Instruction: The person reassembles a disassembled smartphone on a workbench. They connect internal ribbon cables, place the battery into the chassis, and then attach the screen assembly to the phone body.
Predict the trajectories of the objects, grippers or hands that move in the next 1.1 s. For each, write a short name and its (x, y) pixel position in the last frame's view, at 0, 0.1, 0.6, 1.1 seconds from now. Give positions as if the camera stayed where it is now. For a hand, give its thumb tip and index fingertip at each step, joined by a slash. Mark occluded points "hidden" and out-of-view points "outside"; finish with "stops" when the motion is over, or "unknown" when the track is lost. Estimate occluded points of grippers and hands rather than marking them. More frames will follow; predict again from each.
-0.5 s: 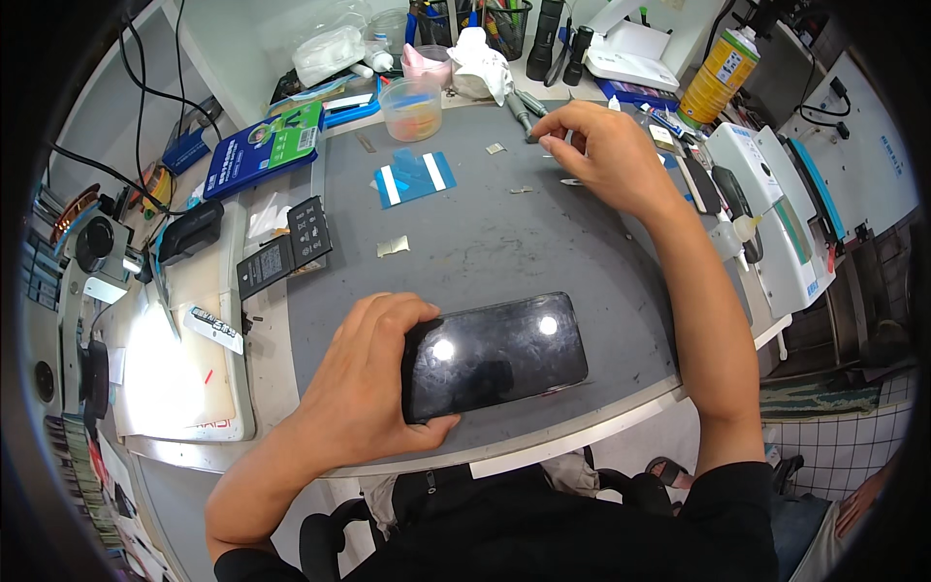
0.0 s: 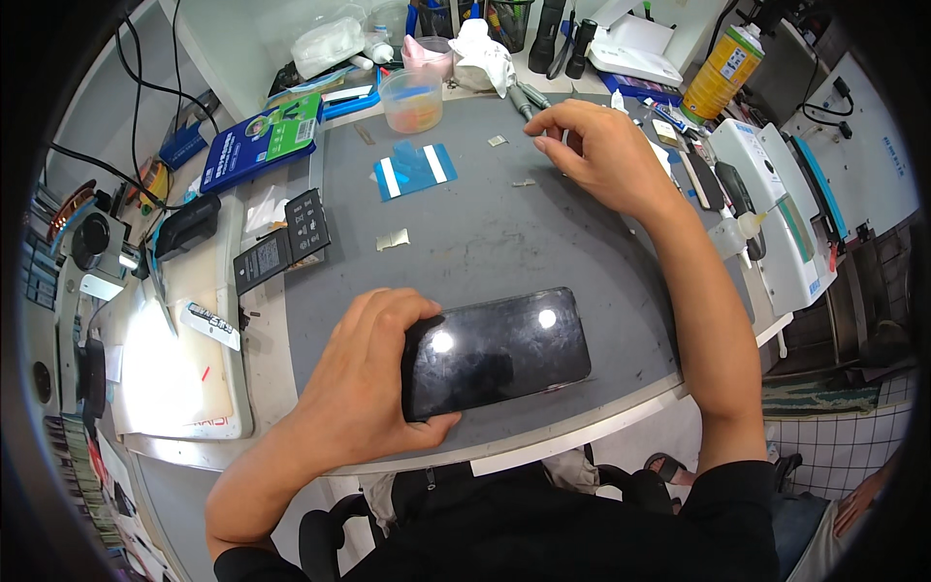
right hand: (545, 141)/(536, 128) (544, 144)/(533, 129) (525, 163)/(520, 151) (524, 165)/(526, 159)

